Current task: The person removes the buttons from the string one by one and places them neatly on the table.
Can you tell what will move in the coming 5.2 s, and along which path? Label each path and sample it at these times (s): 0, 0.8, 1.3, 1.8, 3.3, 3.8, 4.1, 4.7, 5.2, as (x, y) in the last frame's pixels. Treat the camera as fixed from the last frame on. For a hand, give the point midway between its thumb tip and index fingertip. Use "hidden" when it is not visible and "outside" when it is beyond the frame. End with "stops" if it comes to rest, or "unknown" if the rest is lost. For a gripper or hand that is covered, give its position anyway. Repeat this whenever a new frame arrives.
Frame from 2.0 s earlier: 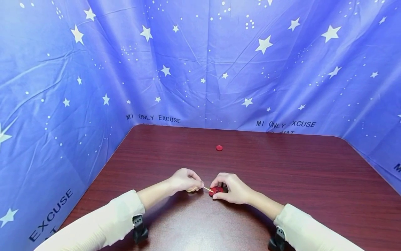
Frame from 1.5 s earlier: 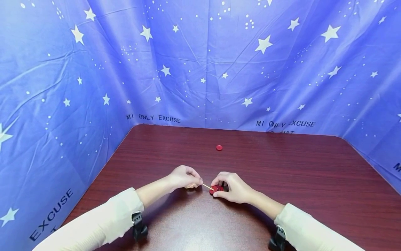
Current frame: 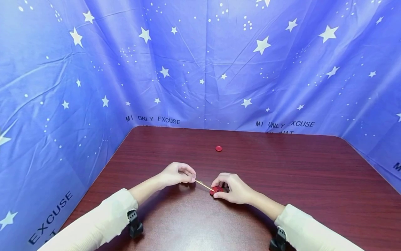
pale pink button: (194, 178) (189, 174) (188, 174) (184, 172) (181, 163) (189, 157) (195, 153) (203, 148) (208, 147)
left hand: (197, 179) (193, 176) (191, 175) (187, 173) (184, 163) (192, 155) (197, 152) (206, 147) (210, 146)

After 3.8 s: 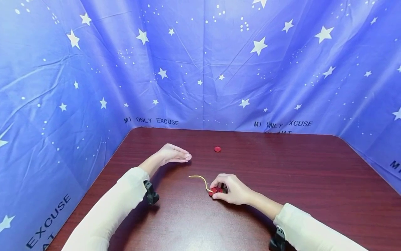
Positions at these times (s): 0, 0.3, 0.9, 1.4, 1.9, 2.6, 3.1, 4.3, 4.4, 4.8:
pale pink button: (188, 158) (194, 154) (202, 149) (206, 148) stops
left hand: (191, 156) (196, 153) (204, 147) (208, 146) (210, 147) (210, 148) (210, 148) (206, 172) (205, 174) (208, 182)

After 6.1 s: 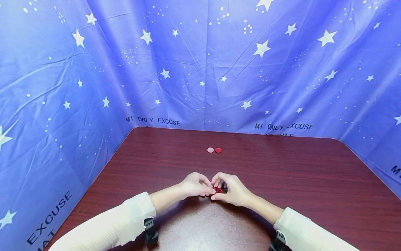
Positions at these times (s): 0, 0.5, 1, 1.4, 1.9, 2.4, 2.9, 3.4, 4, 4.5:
red button: (212, 190) (208, 186) (208, 185) (206, 184) (205, 184) (203, 181) (201, 180) (200, 180) (197, 179) (194, 177)
left hand: (216, 192) (212, 187) (211, 187) (209, 187) (208, 186) (207, 184) (205, 182) (202, 182) (200, 181) (197, 179)

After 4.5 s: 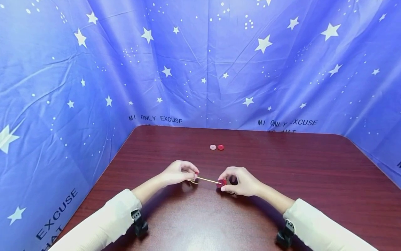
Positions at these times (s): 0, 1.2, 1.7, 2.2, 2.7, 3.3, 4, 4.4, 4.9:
red button: (197, 174) (189, 170) (186, 168) (184, 166) (181, 164) (190, 154) (197, 146) (200, 144) (203, 146)
left hand: (199, 176) (192, 170) (190, 168) (187, 166) (184, 163) (192, 153) (200, 145) (203, 143) (206, 145)

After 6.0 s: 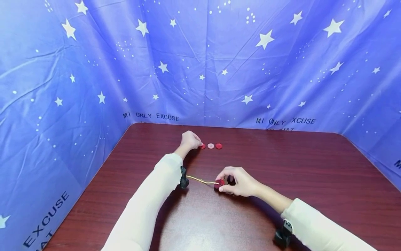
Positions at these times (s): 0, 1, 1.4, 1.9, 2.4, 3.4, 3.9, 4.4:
dark purple button: (217, 184) (219, 184) (219, 184) (219, 184) (218, 183) (213, 180) (209, 178) (207, 178)
left hand: (204, 144) (205, 155) (208, 168) (216, 178) (219, 183) (217, 182) (214, 181) (211, 180)

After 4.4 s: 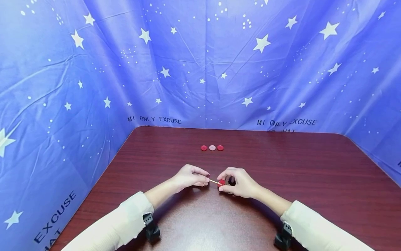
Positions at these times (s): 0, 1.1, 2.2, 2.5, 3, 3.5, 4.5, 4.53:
dark purple button: (207, 178) (198, 173) (186, 166) (183, 163) (182, 159) (185, 152) (195, 148) (196, 148)
left hand: (212, 180) (202, 175) (189, 166) (185, 164) (184, 159) (186, 152) (196, 147) (196, 146)

